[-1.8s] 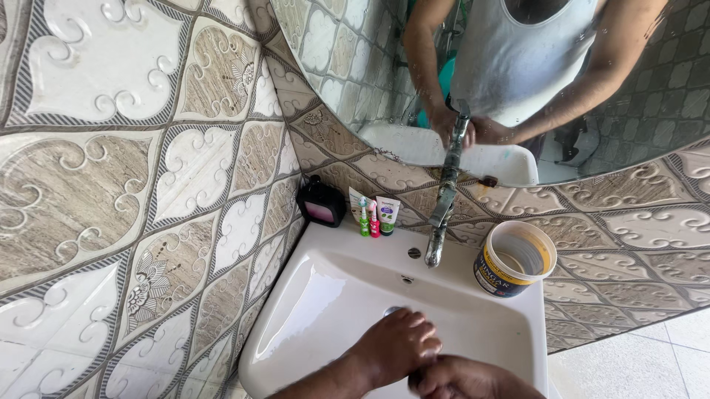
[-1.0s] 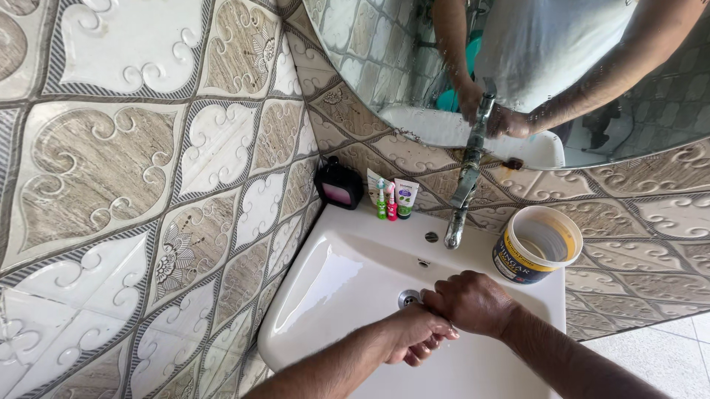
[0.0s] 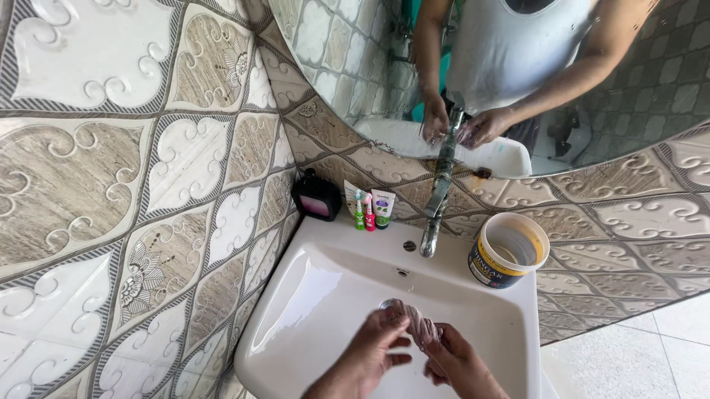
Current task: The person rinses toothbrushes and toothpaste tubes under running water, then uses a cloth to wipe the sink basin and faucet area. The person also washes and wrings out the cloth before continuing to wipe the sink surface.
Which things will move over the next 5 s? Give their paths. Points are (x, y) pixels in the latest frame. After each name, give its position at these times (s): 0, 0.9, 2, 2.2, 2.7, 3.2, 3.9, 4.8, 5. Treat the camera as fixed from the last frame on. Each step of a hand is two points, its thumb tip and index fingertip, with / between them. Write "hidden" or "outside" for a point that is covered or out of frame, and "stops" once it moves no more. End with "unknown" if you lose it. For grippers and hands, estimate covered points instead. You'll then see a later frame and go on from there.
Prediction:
pink cloth: (419, 326) (431, 328) (393, 332) (403, 324) (400, 290) (408, 301) (407, 308) (390, 324) (383, 316)
left hand: (406, 322)/(404, 317) (412, 326)/(422, 321) (380, 333)/(381, 279) (356, 312)/(368, 290) (299, 253)/(324, 253) (308, 264)/(317, 256) (304, 260)/(316, 263) (302, 272)/(299, 252) (293, 273)/(292, 258)
right hand: (427, 342)/(427, 335) (476, 284)/(462, 278) (437, 323)/(409, 336) (463, 312)/(448, 316) (497, 280)/(483, 279) (501, 290)/(490, 288) (524, 287)/(514, 299) (489, 321)/(482, 338) (510, 308)/(497, 306)

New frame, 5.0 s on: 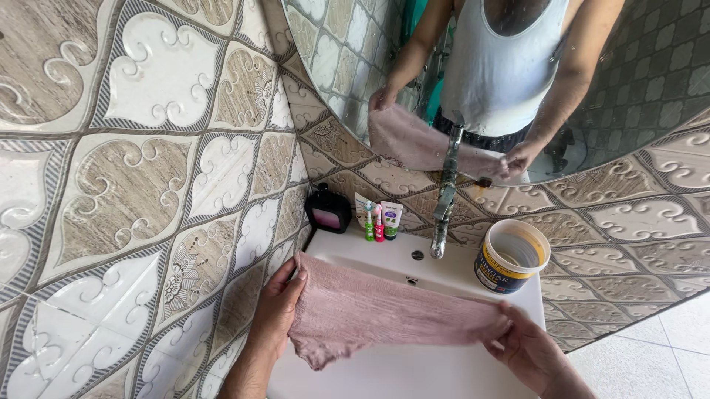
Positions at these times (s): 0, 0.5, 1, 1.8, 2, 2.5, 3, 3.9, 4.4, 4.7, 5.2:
pink cloth: (388, 314) (406, 325) (406, 316) (435, 337) (435, 295) (414, 321) (412, 297) (387, 318) (394, 319) (416, 306) (498, 321)
left hand: (303, 272)/(301, 260) (306, 297)/(307, 278) (302, 272)/(302, 281) (408, 340)/(400, 305) (398, 284)/(403, 269) (389, 294)/(379, 259) (364, 298)/(375, 271) (340, 285)/(354, 282) (363, 299)/(371, 287) (411, 328)/(424, 315) (482, 283)/(487, 247)
right hand: (508, 305)/(496, 305) (510, 314)/(500, 305) (518, 293)/(517, 292) (456, 294)/(442, 300) (494, 252)/(460, 261) (454, 286)/(441, 287) (457, 311)/(463, 287) (438, 289)/(422, 291) (444, 294)/(423, 297) (436, 300)/(418, 297) (517, 304)/(507, 294)

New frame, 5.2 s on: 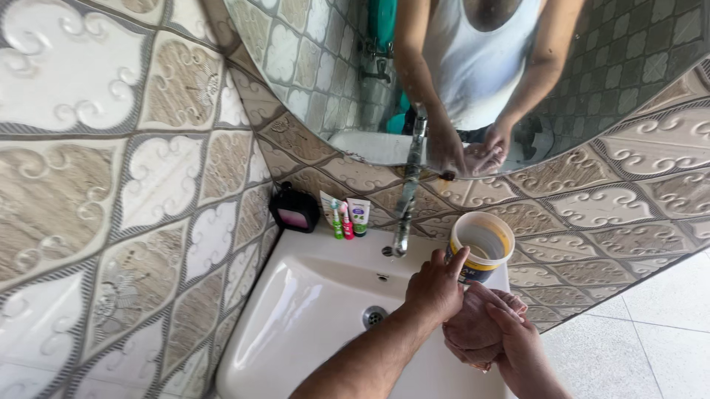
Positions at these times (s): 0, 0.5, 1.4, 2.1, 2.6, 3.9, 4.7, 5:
pink cloth: (477, 324) (517, 307) outside (460, 248) (429, 236) (413, 250) (498, 265) (410, 263)
yellow and black plastic tub: (479, 248) (494, 263) outside hidden hidden hidden hidden hidden
left hand: (458, 287)/(460, 249) (478, 295)/(464, 282) outside (296, 305)/(289, 278) (285, 301)/(284, 273) (289, 302)/(288, 274) (297, 286)/(293, 245) (298, 283)/(293, 245)
right hand: (495, 305)/(484, 295) (522, 278)/(511, 275) outside (433, 267)/(444, 239) (405, 247)/(424, 227) (400, 250)/(412, 240) (462, 252)/(481, 242) (396, 262)/(409, 245)

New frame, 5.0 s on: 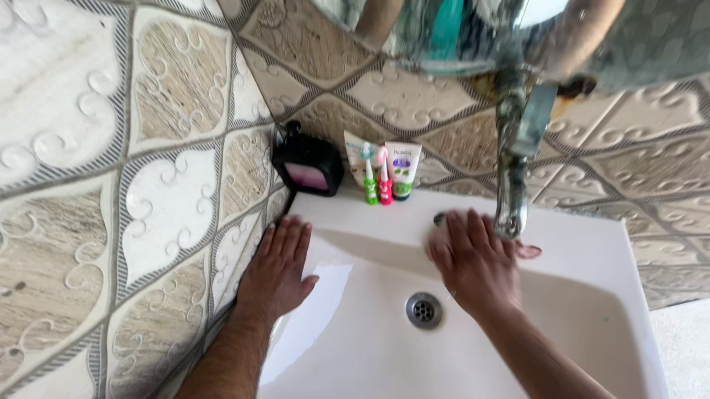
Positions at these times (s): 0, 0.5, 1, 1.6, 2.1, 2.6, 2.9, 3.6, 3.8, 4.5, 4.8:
pink cloth: (477, 241) (470, 215) (476, 225) (482, 231) (466, 243) (494, 236) (366, 221) (342, 208) (406, 235) (492, 260) (358, 214)
right hand: (455, 239)/(474, 214) (439, 220)/(459, 204) (444, 222)/(467, 202) (457, 231)/(477, 204) (439, 275)/(434, 236) (487, 277)/(446, 259) (365, 260)/(342, 236) (324, 244)/(318, 211) (384, 260)/(365, 222) (486, 277)/(449, 251) (355, 258)/(334, 231)

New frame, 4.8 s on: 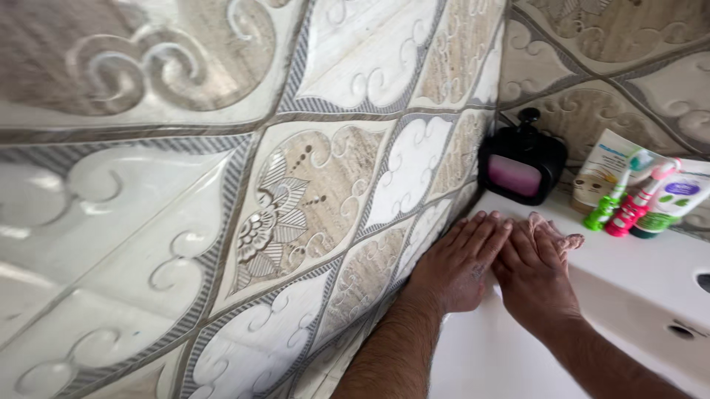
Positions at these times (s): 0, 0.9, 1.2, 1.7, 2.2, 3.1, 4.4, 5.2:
pink cloth: (544, 238) outside outside outside outside outside outside (672, 308)
left hand: (479, 272)/(503, 220) (460, 261)/(494, 222) (461, 263)/(493, 224) (467, 262)/(505, 235) outside outside (453, 307)/(450, 263) (450, 304)/(452, 262)
right hand: (524, 285)/(505, 247) (656, 357)/(619, 314) (674, 364)/(637, 311) outside outside outside (642, 302)/(663, 280) (636, 299)/(675, 274)

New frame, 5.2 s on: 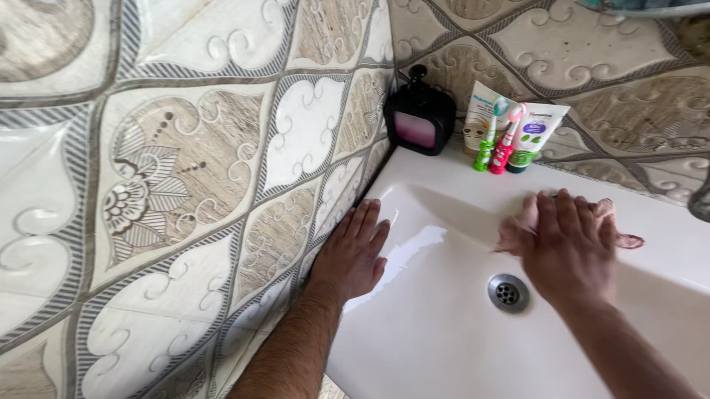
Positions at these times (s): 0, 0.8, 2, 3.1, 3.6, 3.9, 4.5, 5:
pink cloth: (560, 227) (704, 240) outside (647, 393) (480, 253) (590, 323) (566, 323) (458, 231)
left hand: (383, 258)/(382, 219) (382, 254)/(379, 214) (506, 348)/(475, 292) (432, 310)/(427, 279) (377, 273)/(392, 230) stops
right hand: (533, 225)/(561, 199) (622, 225)/(643, 210) outside/(709, 372) outside/(561, 375) (452, 268)/(464, 264) (525, 319)/(531, 286) (517, 321)/(513, 296) (443, 236)/(437, 223)

